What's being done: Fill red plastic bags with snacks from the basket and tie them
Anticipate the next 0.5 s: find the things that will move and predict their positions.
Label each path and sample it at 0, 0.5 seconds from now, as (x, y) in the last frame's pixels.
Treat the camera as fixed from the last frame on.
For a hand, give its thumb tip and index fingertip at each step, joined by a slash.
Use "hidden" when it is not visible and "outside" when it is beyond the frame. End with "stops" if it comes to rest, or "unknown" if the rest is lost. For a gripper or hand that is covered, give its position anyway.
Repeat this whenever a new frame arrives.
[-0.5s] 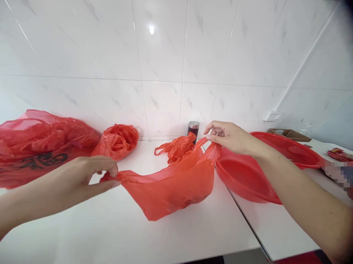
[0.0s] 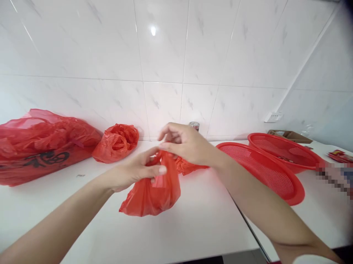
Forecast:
red plastic bag: (153, 191) (146, 193)
left hand: (168, 167)/(172, 159) (159, 162)/(158, 176)
right hand: (159, 146)/(160, 143) (160, 177)/(160, 175)

